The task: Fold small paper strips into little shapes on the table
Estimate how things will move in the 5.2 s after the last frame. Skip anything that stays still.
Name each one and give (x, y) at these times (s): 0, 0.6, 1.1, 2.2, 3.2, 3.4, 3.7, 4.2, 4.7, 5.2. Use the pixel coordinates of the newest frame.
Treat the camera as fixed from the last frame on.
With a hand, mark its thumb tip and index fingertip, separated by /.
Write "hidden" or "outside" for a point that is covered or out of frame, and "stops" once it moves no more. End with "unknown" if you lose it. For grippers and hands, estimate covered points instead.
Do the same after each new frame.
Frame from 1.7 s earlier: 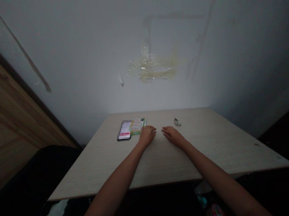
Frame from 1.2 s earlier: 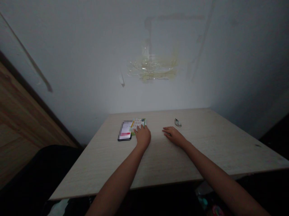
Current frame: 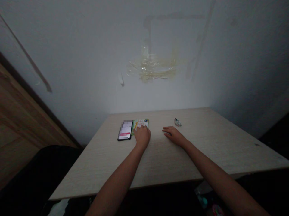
green and white printed paper sheet: (141, 124) (142, 124) (150, 124) (160, 130) stops
left hand: (147, 129)/(146, 129) (146, 127)/(145, 129) (155, 129)/(155, 130) (160, 137)/(160, 135) (159, 137)/(161, 132) (159, 137)/(161, 132) (159, 138)/(160, 131) (160, 140)/(159, 133) (158, 135)/(159, 135) (158, 134)/(157, 125)
right hand: (165, 134)/(162, 130) (165, 134)/(162, 130) (165, 134)/(162, 129) (165, 134)/(164, 130) (164, 136)/(162, 129) (164, 136)/(162, 129) (164, 136)/(165, 127) (164, 142)/(161, 131) (166, 135)/(163, 133) (165, 132)/(165, 129)

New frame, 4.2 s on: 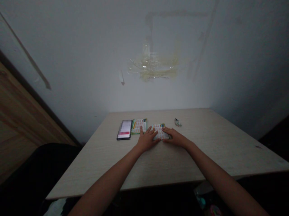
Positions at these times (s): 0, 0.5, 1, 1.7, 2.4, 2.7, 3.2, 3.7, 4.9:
left hand: (160, 140)/(159, 132) (158, 135)/(158, 135) (157, 134)/(157, 125) (159, 135)/(160, 134) (159, 139)/(161, 137) (155, 135)/(156, 135) stops
right hand: (164, 142)/(161, 131) (165, 135)/(163, 133) (165, 132)/(165, 128) (164, 134)/(162, 133) stops

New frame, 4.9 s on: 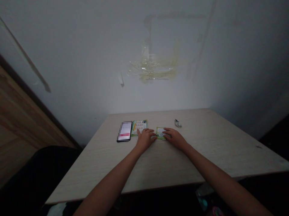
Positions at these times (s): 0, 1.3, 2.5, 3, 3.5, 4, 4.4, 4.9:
left hand: (156, 137)/(157, 136) (156, 137)/(156, 136) (158, 137)/(158, 135) (158, 137)/(158, 135) (160, 137)/(157, 135) (162, 138)/(162, 133) stops

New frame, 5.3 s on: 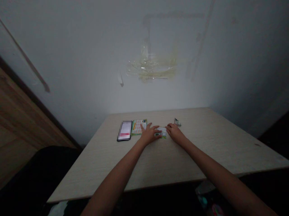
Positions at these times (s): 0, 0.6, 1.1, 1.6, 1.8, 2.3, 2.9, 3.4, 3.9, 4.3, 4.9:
right hand: (167, 130)/(165, 128) (168, 130)/(165, 127) (167, 132)/(165, 130) (167, 135)/(166, 135) (167, 133)/(166, 134) (167, 130)/(164, 129) (167, 132)/(165, 129) (167, 132)/(165, 130) (167, 134)/(165, 130) (166, 138)/(165, 130) (167, 140)/(164, 131)

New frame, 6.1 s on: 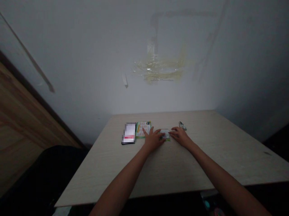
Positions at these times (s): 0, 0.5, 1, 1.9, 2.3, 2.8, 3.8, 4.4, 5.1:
right hand: (171, 134)/(168, 133) (171, 134)/(167, 130) (171, 134)/(168, 129) (167, 141)/(165, 134) (168, 140)/(165, 136) (168, 139)/(166, 138) (169, 135)/(166, 134) (168, 133)/(166, 129) (169, 136)/(166, 129)

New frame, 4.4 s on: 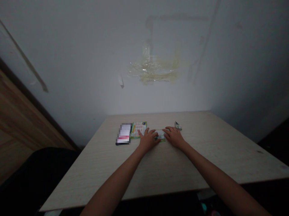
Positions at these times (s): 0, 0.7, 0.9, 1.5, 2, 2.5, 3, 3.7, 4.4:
left hand: (160, 140)/(159, 136) (160, 140)/(158, 136) (160, 140)/(158, 136) (159, 144)/(159, 136) (160, 141)/(160, 137) (159, 138)/(159, 137) (159, 140)/(155, 130) (158, 140)/(157, 136) (159, 142)/(160, 136)
right hand: (165, 134)/(162, 130) (165, 137)/(163, 131) (166, 140)/(163, 132) (165, 142)/(162, 139) (166, 140)/(163, 140) (164, 140)/(163, 140) (166, 137)/(163, 128) (167, 139)/(164, 135) (165, 142)/(162, 135)

